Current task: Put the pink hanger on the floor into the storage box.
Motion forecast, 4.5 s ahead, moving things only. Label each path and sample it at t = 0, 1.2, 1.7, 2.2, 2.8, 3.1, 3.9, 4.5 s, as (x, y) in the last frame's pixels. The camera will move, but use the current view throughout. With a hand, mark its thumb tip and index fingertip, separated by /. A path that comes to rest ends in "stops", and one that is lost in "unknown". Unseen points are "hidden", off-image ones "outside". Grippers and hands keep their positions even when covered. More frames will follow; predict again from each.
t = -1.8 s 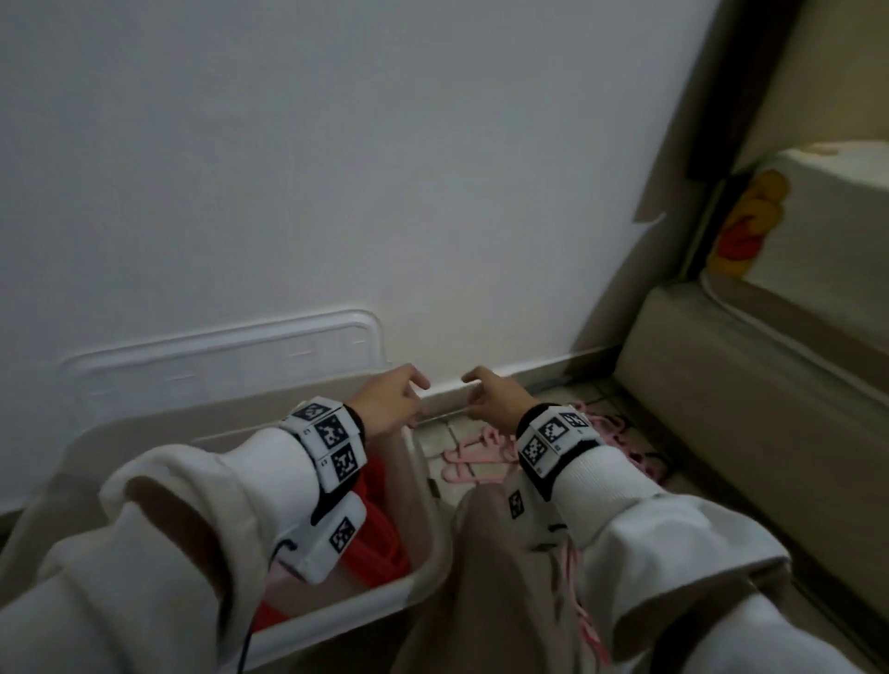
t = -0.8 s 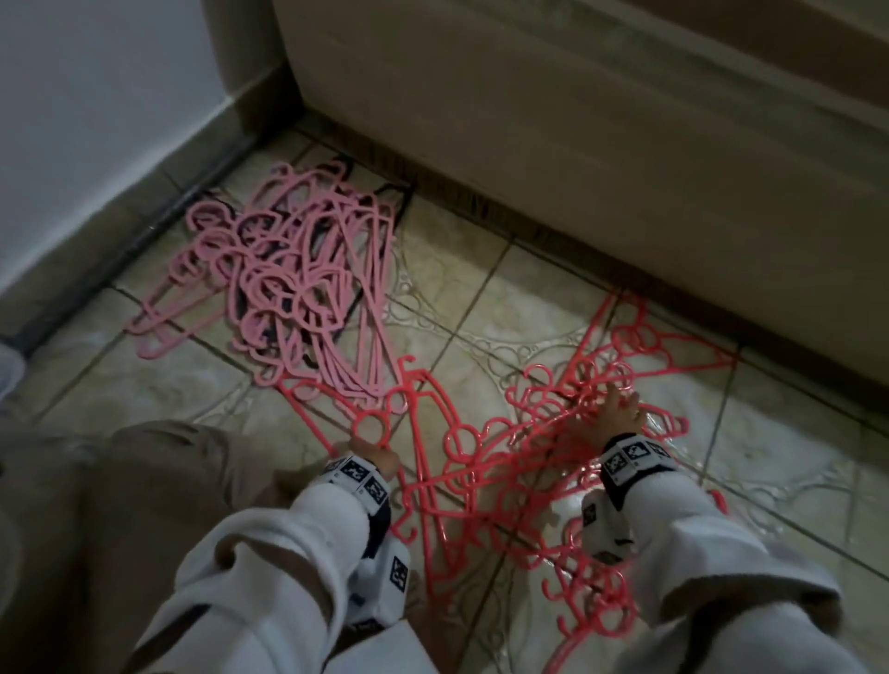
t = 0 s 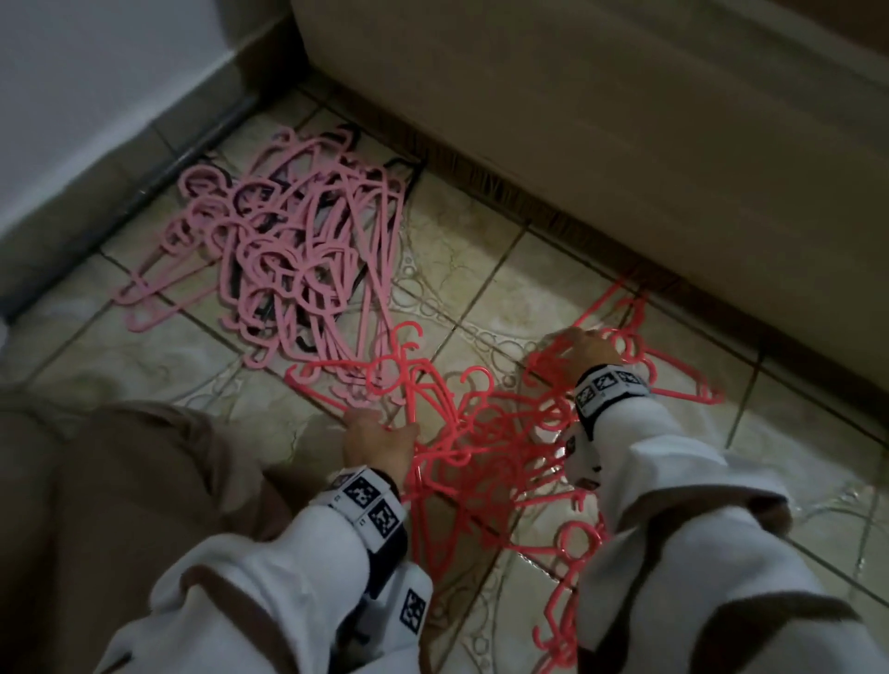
tangled bunch of red hangers: (486, 431) (467, 431) (491, 457) (502, 439) (492, 395) (489, 365) hidden hidden
left hand: (414, 423)/(389, 420) (402, 452)/(399, 430) (411, 472)/(397, 421) (463, 461)/(440, 446) (458, 409)/(446, 376) (444, 368)/(445, 354) unknown
right hand: (537, 361)/(556, 346) (481, 395)/(479, 382) (597, 462)/(661, 482) (557, 443)/(579, 467) (523, 399)/(541, 388) (523, 366)/(538, 350) unknown

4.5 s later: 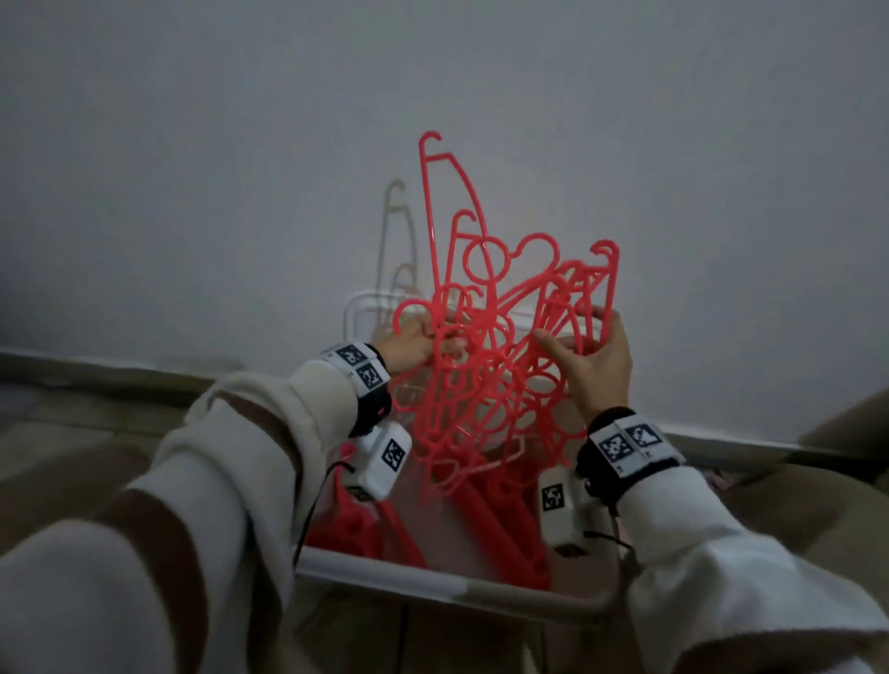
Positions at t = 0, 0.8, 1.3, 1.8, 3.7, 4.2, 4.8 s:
tangled bunch of red hangers: (497, 347) (469, 442) (449, 448) (448, 450) (458, 459) stops
red plastic hanger: hidden hidden hidden hidden (396, 400) (412, 401) (435, 399)
red plastic hanger: hidden hidden hidden hidden (542, 459) (550, 447) (548, 430)
left hand: (468, 348)/(465, 341) (400, 461)/(392, 456) (412, 426)/(407, 430) (406, 448)/(408, 455) (381, 375)/(380, 365) (404, 367)/(403, 369) (436, 371)/(438, 382)
right hand: (531, 332)/(573, 313) (514, 444)/(534, 426) (493, 392)/(487, 377) (472, 454)/(454, 431) (509, 438)/(501, 414) (504, 418)/(522, 407) (505, 395)/(522, 399)

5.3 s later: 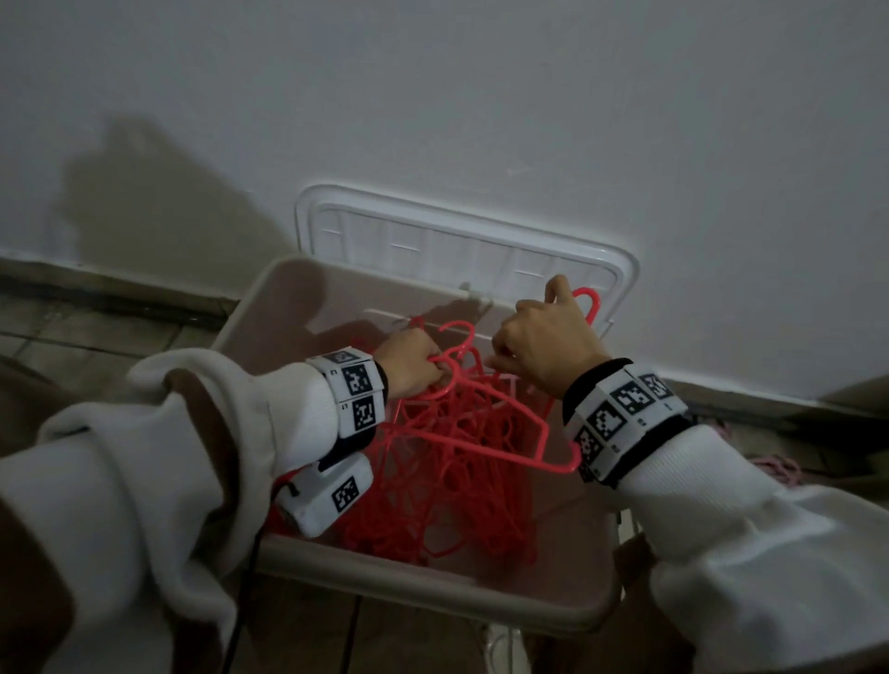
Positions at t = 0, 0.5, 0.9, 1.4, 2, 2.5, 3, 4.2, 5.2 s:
red plastic hanger: (444, 403) (410, 403) (393, 394) (410, 380) (352, 348) (342, 333) (351, 329) (352, 337) (351, 361)
red plastic hanger: (545, 382) (570, 361) (571, 285) (419, 375) hidden hidden hidden hidden hidden
red plastic hanger: hidden hidden hidden hidden hidden (418, 380) (463, 367) (428, 477) (443, 356)
left hand: (437, 369)/(435, 380) (406, 373)/(396, 380) (389, 357)/(389, 373) (429, 345)/(425, 367) (373, 313)/(354, 335) (348, 285)/(350, 308) (350, 284)/(353, 303) (351, 290)/(350, 308) (352, 313)/(357, 337)
right hand: (485, 351)/(508, 351) (556, 298)/(573, 310) (610, 237)/(610, 275) (452, 314)/(463, 330) (431, 497)/(414, 479) (436, 377)/(431, 349) (485, 360)/(480, 346) (433, 441)/(409, 454) (457, 344)/(431, 319)

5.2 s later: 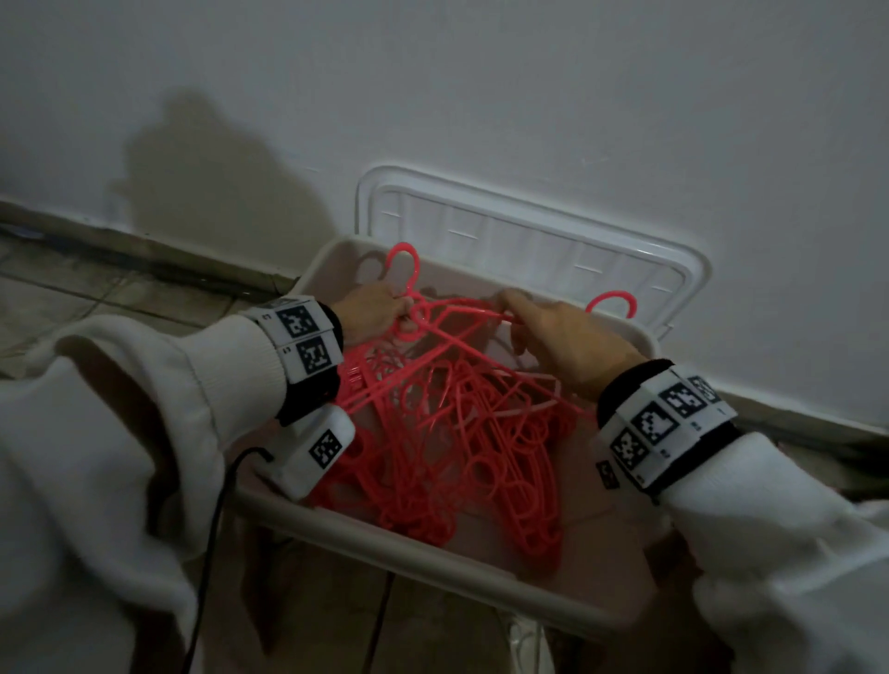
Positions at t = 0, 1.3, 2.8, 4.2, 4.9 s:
red plastic hanger: (406, 345) (421, 349) (430, 358) (451, 364) (473, 379)
red plastic hanger: (500, 347) (431, 350) hidden hidden hidden
red plastic hanger: hidden hidden (501, 407) (625, 416) (634, 426)
left hand: (409, 297)/(413, 322) (432, 313)/(427, 333) (446, 318)/(433, 341) (473, 323)/(457, 352) (491, 346)/(471, 373)
right hand: (516, 336)/(490, 309) (505, 340)/(507, 315) (492, 463)/(480, 462) (577, 399)/(565, 395) (616, 422)/(613, 437)

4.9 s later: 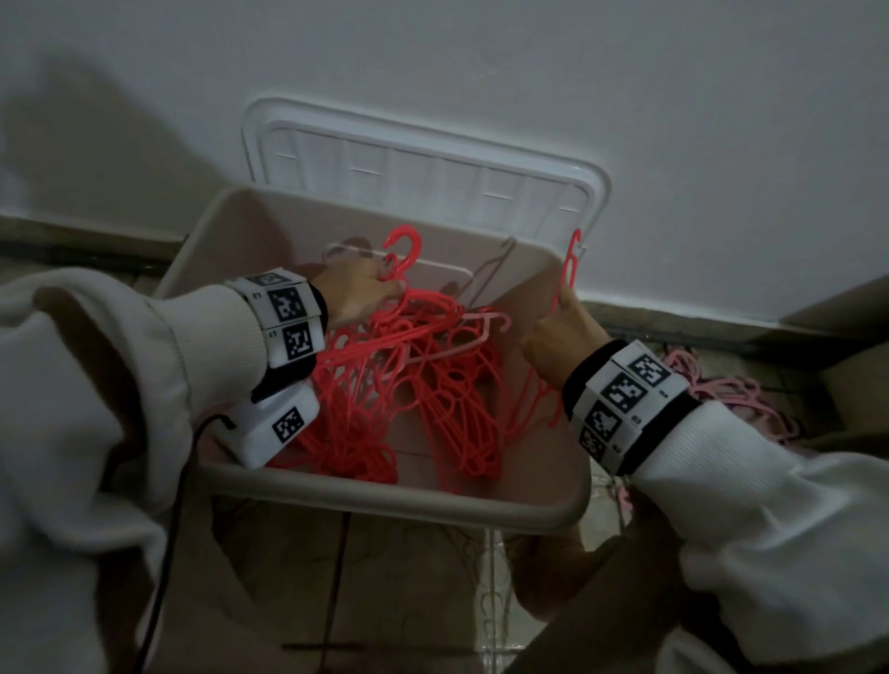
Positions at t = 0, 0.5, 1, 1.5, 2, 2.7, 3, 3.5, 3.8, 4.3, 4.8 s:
red plastic hanger: (392, 317) (394, 318) (394, 318) (383, 308) (363, 319) (303, 283) (301, 279) (313, 278) (325, 271) (352, 311) (357, 310)
red plastic hanger: (549, 341) (538, 329) (579, 266) (499, 336) (380, 313) hidden hidden hidden hidden hidden hidden
red plastic hanger: hidden hidden hidden hidden hidden hidden (374, 336) (406, 372) (411, 328) (386, 317) (368, 313)
left hand: (406, 281)/(389, 311) (409, 284)/(395, 308) (407, 282)/(394, 307) (397, 265)/(394, 290) (386, 273)/(394, 278) (318, 242)/(306, 271) (315, 238)/(300, 263) (328, 236)/(315, 257) (332, 253)/(346, 255) (369, 345)/(368, 319) (359, 282)/(359, 288)
right hand: (531, 338)/(533, 354) (530, 336)/(524, 343) (533, 318)/(545, 306) (494, 297)/(515, 315) (383, 274)/(380, 265) (387, 340)/(385, 321) (392, 321)/(394, 325) (446, 302)/(440, 313) (479, 287)/(459, 290) (490, 303)/(485, 292) (466, 291)/(469, 310)

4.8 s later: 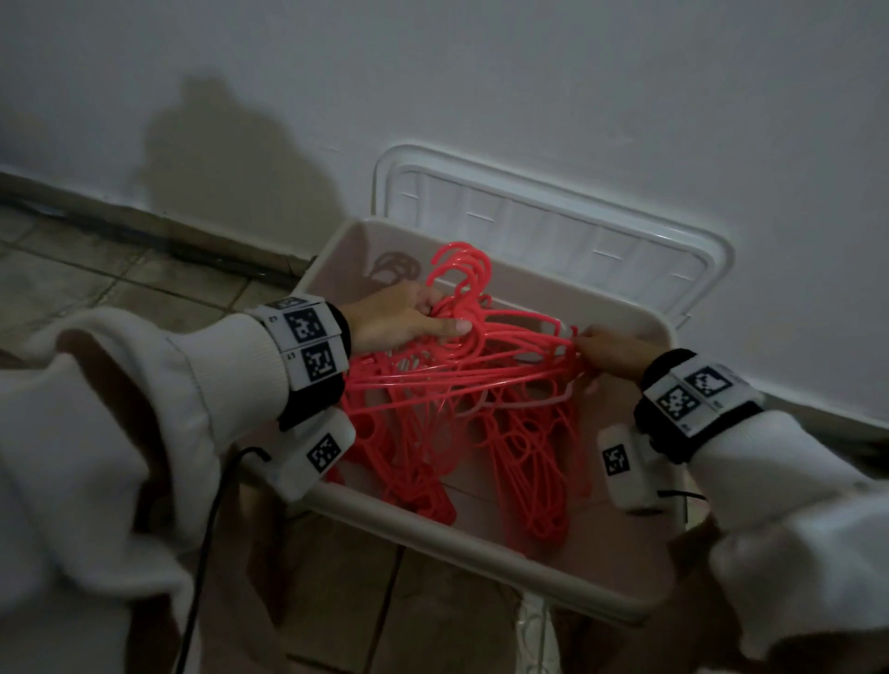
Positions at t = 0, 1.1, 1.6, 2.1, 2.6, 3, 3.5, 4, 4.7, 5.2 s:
red plastic hanger: (456, 350) (407, 288) (394, 266) (413, 269) (401, 275) (422, 303) (440, 339) (413, 316) (433, 316) (438, 314)
red plastic hanger: hidden (450, 375) (449, 374) (510, 390) (489, 386) (478, 380) (468, 346) hidden hidden hidden
red plastic hanger: hidden hidden hidden hidden hidden hidden hidden (484, 391) (490, 402) (503, 399)
left hand: (469, 326)/(464, 331) (418, 269)/(412, 276) (406, 244)/(403, 244) (420, 241)/(416, 238) (412, 248)/(408, 249) (438, 304)/(440, 302) (440, 334)/(455, 326) (412, 310)/(418, 303) (431, 307)/(443, 300) (434, 312)/(448, 306)
right hand: (563, 345)/(565, 367) (439, 354)/(431, 337) (477, 334)/(455, 328) (545, 331)/(529, 327) (516, 333)/(495, 322) (480, 299)/(481, 312) (479, 265)/(477, 247) (496, 387)/(498, 353) (511, 381)/(500, 377) (532, 368)/(524, 366)

